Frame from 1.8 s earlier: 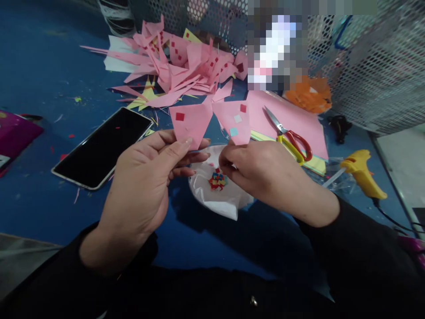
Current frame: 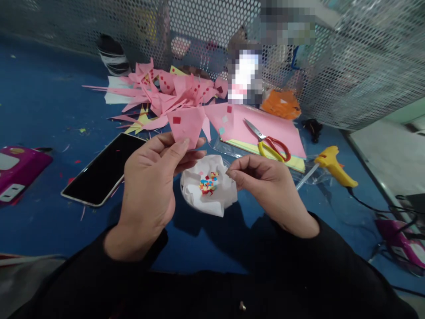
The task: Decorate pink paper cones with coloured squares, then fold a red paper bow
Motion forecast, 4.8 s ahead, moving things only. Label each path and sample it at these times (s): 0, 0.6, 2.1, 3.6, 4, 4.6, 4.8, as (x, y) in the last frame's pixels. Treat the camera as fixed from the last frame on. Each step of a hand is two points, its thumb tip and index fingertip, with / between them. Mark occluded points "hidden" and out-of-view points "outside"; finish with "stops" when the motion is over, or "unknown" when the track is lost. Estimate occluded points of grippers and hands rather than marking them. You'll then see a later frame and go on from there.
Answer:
pink paper cutout with coloured squares: (201, 121) (199, 119) (208, 130) (208, 129) (206, 129) (207, 130) (221, 141)
left hand: (192, 138)/(192, 137) (192, 137)/(190, 135) (199, 143)/(199, 144) (201, 142)/(197, 144) (201, 142)/(197, 145) (205, 142)/(198, 144) (217, 150)/(209, 152)
right hand: (229, 172)/(229, 176) (237, 154)/(237, 158) (211, 185)/(214, 191) (217, 173)/(219, 174) (218, 163)/(219, 166) (223, 171)/(223, 174) (238, 170)/(232, 168)

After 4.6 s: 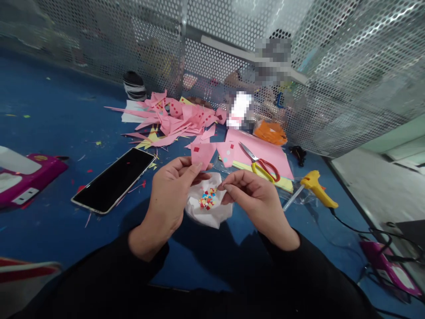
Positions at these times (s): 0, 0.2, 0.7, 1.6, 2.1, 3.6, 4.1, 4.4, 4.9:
pink paper cutout with coloured squares: (212, 152) (223, 161) (228, 165) (217, 153) (209, 146) (210, 157) stops
left hand: (210, 162)/(204, 163) (220, 168)/(213, 169) (222, 172)/(216, 171) (211, 163)/(204, 163) (202, 158)/(199, 158) (202, 164)/(201, 167) stops
right hand: (223, 185)/(223, 188) (236, 185)/(231, 184) (234, 182)/(231, 196) (234, 186)/(231, 199) (236, 169)/(239, 170) (210, 190)/(214, 198) (212, 190)/(215, 197) (213, 187)/(213, 194) (216, 189)/(214, 192)

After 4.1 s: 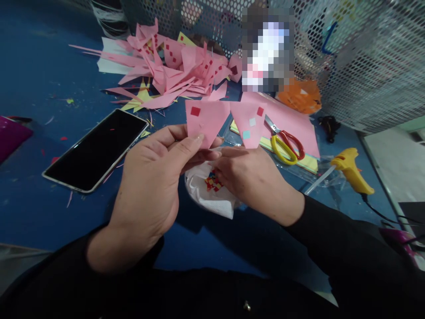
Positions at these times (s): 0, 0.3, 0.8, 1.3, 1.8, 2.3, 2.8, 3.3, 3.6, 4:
left hand: (211, 131)/(208, 136) (210, 131)/(210, 136) (207, 131)/(208, 133) (204, 131)/(207, 133) (201, 132)/(209, 134) (204, 133)/(207, 136) (202, 129)/(211, 134) (202, 129)/(207, 136) (204, 130)/(209, 134) (209, 130)/(206, 133)
right hand: (219, 168)/(223, 176) (222, 165)/(221, 172) (225, 167)/(223, 170) (264, 140)/(257, 147) (235, 186)/(217, 184) (243, 182)/(221, 177) (233, 175)/(230, 184) (218, 181)/(223, 191) (217, 177)/(223, 190) (223, 177)/(219, 181)

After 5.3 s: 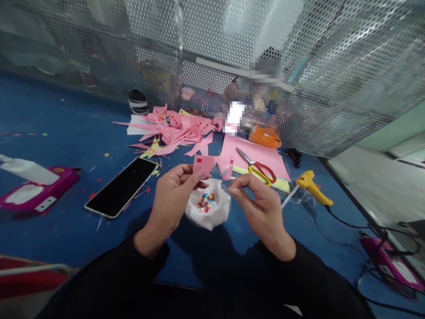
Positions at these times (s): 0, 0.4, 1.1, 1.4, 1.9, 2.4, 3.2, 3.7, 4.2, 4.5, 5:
pink paper cutout with coloured squares: (213, 165) (226, 174) (222, 173) (219, 170) (217, 169) (217, 169) (218, 172) (216, 166) (217, 166) (221, 170) (218, 178)
small white paper square: (228, 188) hidden hidden hidden (213, 180) (214, 180) (214, 184) (214, 182) (214, 181) (217, 183) (213, 180)
left hand: (208, 171)/(203, 171) (223, 177)/(213, 165) (222, 182)/(220, 181) (219, 179)/(219, 182) (218, 180)/(214, 182) (217, 178)/(213, 182) (220, 183)/(213, 185) (214, 177)/(211, 181) (211, 180)/(212, 185) (216, 184)/(216, 189) (216, 180)/(213, 181)
right hand: (231, 187)/(232, 195) (225, 168)/(230, 175) (228, 165)/(229, 171) (224, 175)/(218, 185) (221, 183)/(216, 192) (217, 187)/(213, 196) (216, 186)/(218, 197) (229, 171)/(223, 177) (217, 178)/(220, 183) (229, 173)/(229, 179) (227, 174)/(228, 181)

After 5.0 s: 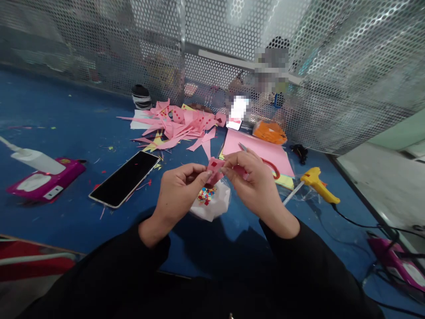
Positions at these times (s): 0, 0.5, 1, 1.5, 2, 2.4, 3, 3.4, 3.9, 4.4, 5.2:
pink paper cutout with coloured squares: (217, 170) (216, 170) (217, 170) (217, 174) (215, 175) (214, 175) (214, 173) (218, 168) (218, 160) stops
yellow hot glue gun: (317, 183) (317, 183) (317, 183) (317, 183) (317, 183) (317, 183) (317, 183) (317, 183) (314, 181) (313, 178) (249, 208)
small white paper square: (212, 173) (211, 173) (213, 173) (214, 174) (212, 175) (211, 176) (213, 173) (215, 171) (203, 161) (206, 164) (209, 163)
left hand: (214, 172)/(212, 174) (215, 172)/(215, 176) (216, 172)/(215, 175) (216, 174)/(213, 177) (219, 175)/(212, 183) (213, 169)/(209, 184) (218, 172)/(213, 182) (220, 172)/(215, 181) (212, 166)/(204, 174) (214, 167)/(209, 177) (215, 172)/(214, 175)
right hand: (226, 166)/(226, 174) (219, 171)/(220, 175) (219, 170)/(220, 176) (225, 166)/(225, 162) (222, 170)/(219, 166) (224, 169)/(220, 164) (222, 169)/(220, 162) (226, 165)/(225, 159) (310, 169)/(307, 157) (313, 184)/(321, 190) (235, 209)/(234, 207)

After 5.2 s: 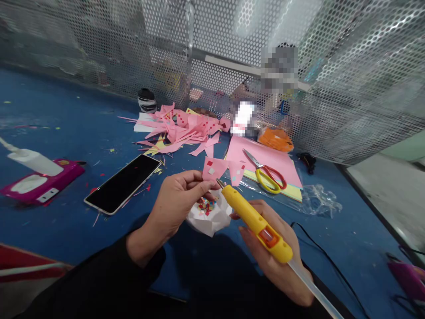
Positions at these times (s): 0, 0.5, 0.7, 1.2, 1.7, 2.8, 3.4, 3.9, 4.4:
yellow hot glue gun: (256, 223) (250, 223) (250, 224) (250, 224) (251, 223) (251, 223) (254, 220) (277, 202) (328, 188)
left hand: (218, 181)/(217, 184) (218, 184)/(217, 185) (220, 185)/(217, 184) (220, 184)/(218, 185) (219, 184)/(218, 186) (220, 184)/(218, 185) (219, 183)/(219, 183) (223, 182)/(216, 184) (216, 179)/(211, 177)
right hand: (240, 224)/(238, 221) (239, 223)/(241, 226) (240, 223)/(243, 227) (239, 221)/(243, 226) (240, 220)/(246, 229) (239, 220)/(249, 231) (241, 218)/(251, 230) (256, 209)/(255, 207) (321, 193)/(325, 195)

